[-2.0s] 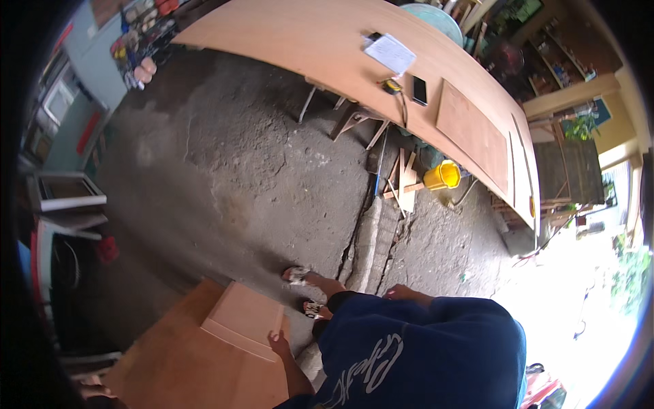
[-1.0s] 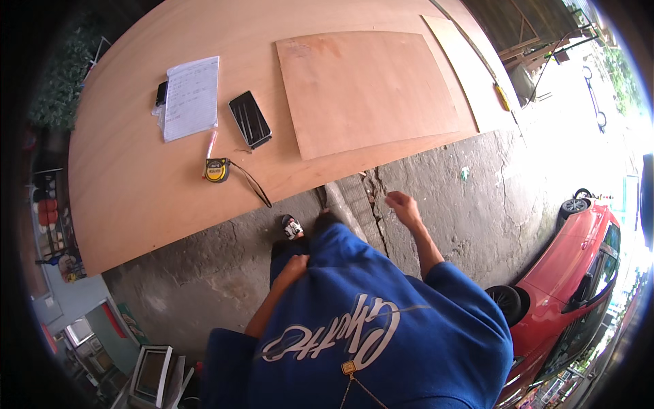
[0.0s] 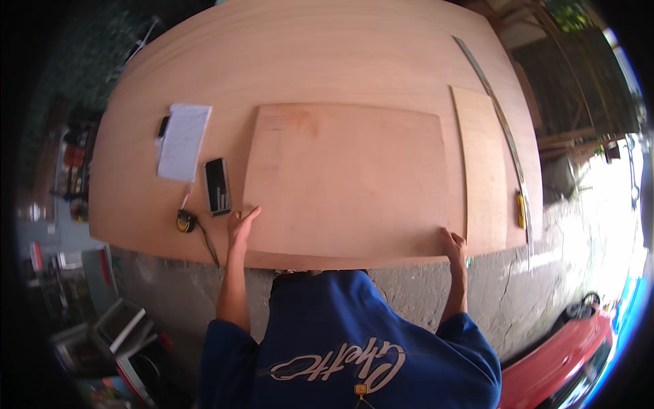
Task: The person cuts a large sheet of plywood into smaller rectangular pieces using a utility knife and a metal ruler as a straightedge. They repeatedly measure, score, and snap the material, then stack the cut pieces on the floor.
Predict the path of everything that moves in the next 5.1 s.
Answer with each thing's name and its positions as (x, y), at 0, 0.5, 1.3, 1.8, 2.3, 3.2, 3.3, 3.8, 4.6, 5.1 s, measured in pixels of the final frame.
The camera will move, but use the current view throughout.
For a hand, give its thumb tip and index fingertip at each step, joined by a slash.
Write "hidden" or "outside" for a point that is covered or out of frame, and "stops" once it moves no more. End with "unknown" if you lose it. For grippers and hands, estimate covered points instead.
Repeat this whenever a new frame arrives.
rectangular plywood panel with a stained corner: (347, 179) (332, 219) (287, 257) (315, 271) (321, 293) (324, 369) (316, 366) (320, 361) (417, 217) (419, 216)
left hand: (257, 206)/(253, 212) (262, 273)/(259, 285) (270, 338)/(276, 338) (311, 324)/(306, 322) (323, 350)/(318, 344) outside/(314, 406) outside/(316, 404) (308, 394)/(308, 384) (394, 277)/(399, 274) (385, 279)/(396, 279)
right hand: (445, 229)/(444, 240) (459, 251)/(454, 258) (380, 256)/(372, 252) (412, 265)/(401, 260) (400, 281)/(395, 280) (380, 347)/(370, 345) (382, 347)/(372, 345) (388, 355)/(385, 347) (457, 269)/(447, 263) (441, 281)/(437, 277)

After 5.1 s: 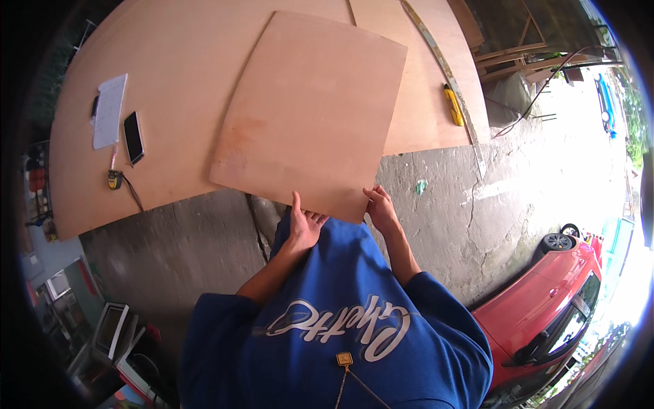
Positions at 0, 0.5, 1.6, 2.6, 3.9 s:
rectangular plywood panel with a stained corner: (312, 112) (301, 119) (316, 104) (327, 101) (347, 90)
left hand: (295, 192)/(314, 194) (290, 192)/(302, 185) (256, 171)/(252, 156) (225, 159)/(232, 147) (256, 108)/(227, 101)
right hand: (365, 190)/(361, 187) (374, 202)/(355, 192) (507, 197)/(509, 194) (441, 142)/(447, 132) (423, 154)/(431, 136)

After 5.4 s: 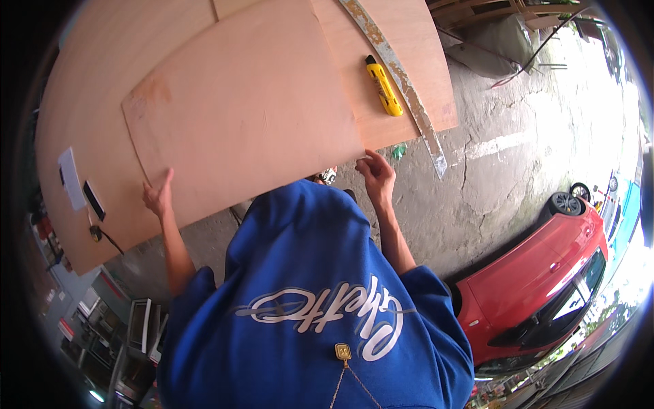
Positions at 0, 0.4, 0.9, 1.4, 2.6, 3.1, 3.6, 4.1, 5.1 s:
long worn metal ruler: (394, 66) (394, 66) (394, 66) (376, 26) (281, 85) (280, 81) (281, 88) (280, 89) (280, 82)
left hand: (171, 166)/(144, 173) (179, 186)/(157, 189) (179, 184)/(152, 191) (155, 129)/(144, 125) (276, 46)/(245, 27) (274, 47)/(245, 30) stops
right hand: (361, 163)/(365, 152) (363, 150)/(365, 142) (385, 145)/(397, 131) (439, 141)/(443, 115) (309, 195)/(324, 170) stops

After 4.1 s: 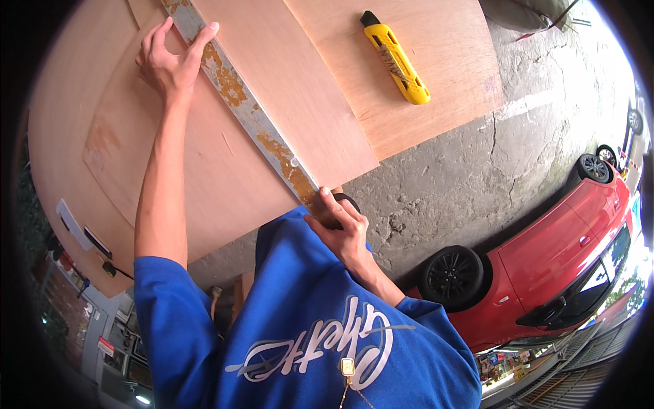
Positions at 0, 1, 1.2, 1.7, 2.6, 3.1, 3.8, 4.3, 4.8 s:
long worn metal ruler: (234, 92) (222, 84) (222, 82) (232, 90) (223, 84) (197, 90) (191, 84) (190, 86) (203, 94)
yellow utility knife: (395, 59) (395, 59) (395, 59) (395, 59) (388, 42) outside outside (200, 14) (222, 57)
left hand: (215, 28)/(173, 20) (215, 34)/(175, 25) (215, 31)/(176, 24) (216, 30)/(159, 21) (238, 111)/(210, 57) (246, 111)/(224, 69) (232, 94)/(226, 74) (241, 103)/(225, 70) (248, 114)/(216, 51)
right hand: (312, 218)/(325, 186) (312, 221)/(325, 190) (311, 221)/(326, 189) (310, 217)/(324, 187) (390, 70)/(398, 33) (245, 12)/outside (212, 4)/outside (222, 29)/(217, 10) (254, 80)/(240, 50)

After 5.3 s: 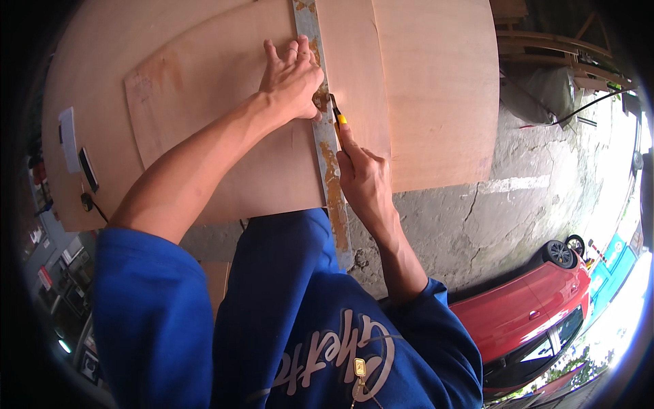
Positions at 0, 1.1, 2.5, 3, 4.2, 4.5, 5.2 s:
long worn metal ruler: (321, 107) (319, 119) (326, 113) (322, 117) (426, 69) stops
yellow utility knife: (342, 125) (356, 240) (332, 57) (344, 160) (451, 205) (404, 128) (358, 35)
left hand: (309, 115)/(306, 57) (304, 111)/(303, 49) (311, 115)/(307, 58) (309, 114)/(303, 49) (315, 18)/outside (301, 20)/outside (305, 23)/outside
right hand: (345, 154)/(345, 125) (360, 260)/(362, 236) (336, 78)/(337, 51) (348, 194)/(352, 161) (443, 209)/(444, 202) (399, 125)/(402, 110) (345, 14)/(354, 4)

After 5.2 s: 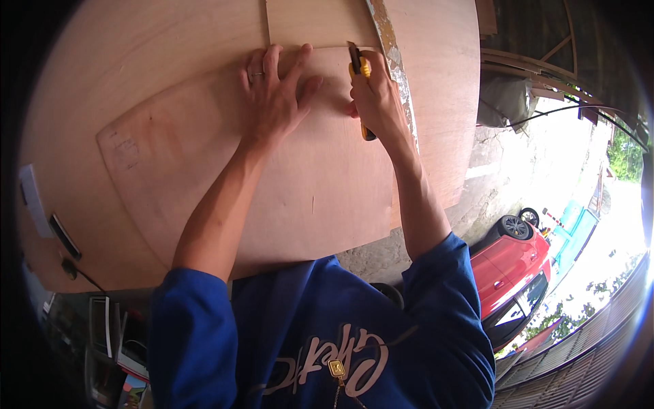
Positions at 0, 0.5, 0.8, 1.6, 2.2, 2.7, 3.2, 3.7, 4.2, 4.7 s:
yellow utility knife: (361, 90) (359, 100) (360, 100) (361, 121) (358, 182) (354, 214) (361, 266) (352, 98) (360, 98) (365, 158)
left hand: (316, 81)/(313, 49) (317, 81)/(312, 49) (319, 81)/(313, 49) (314, 77)/(307, 47) (313, 74)/(300, 45) (310, 66)/(296, 38) (304, 50)/(287, 24) (311, 76)/(307, 47) (314, 79)/(309, 47) (312, 73)/(300, 47)
right hand: (361, 78)/(366, 63) (343, 71)/(351, 68) (342, 70)/(348, 64) (345, 85)/(351, 87) (349, 162)/(354, 155) (351, 218)/(356, 214) (357, 274)/(361, 271) (342, 69)/(346, 72) (335, 66)/(345, 65) (345, 129)/(348, 128)

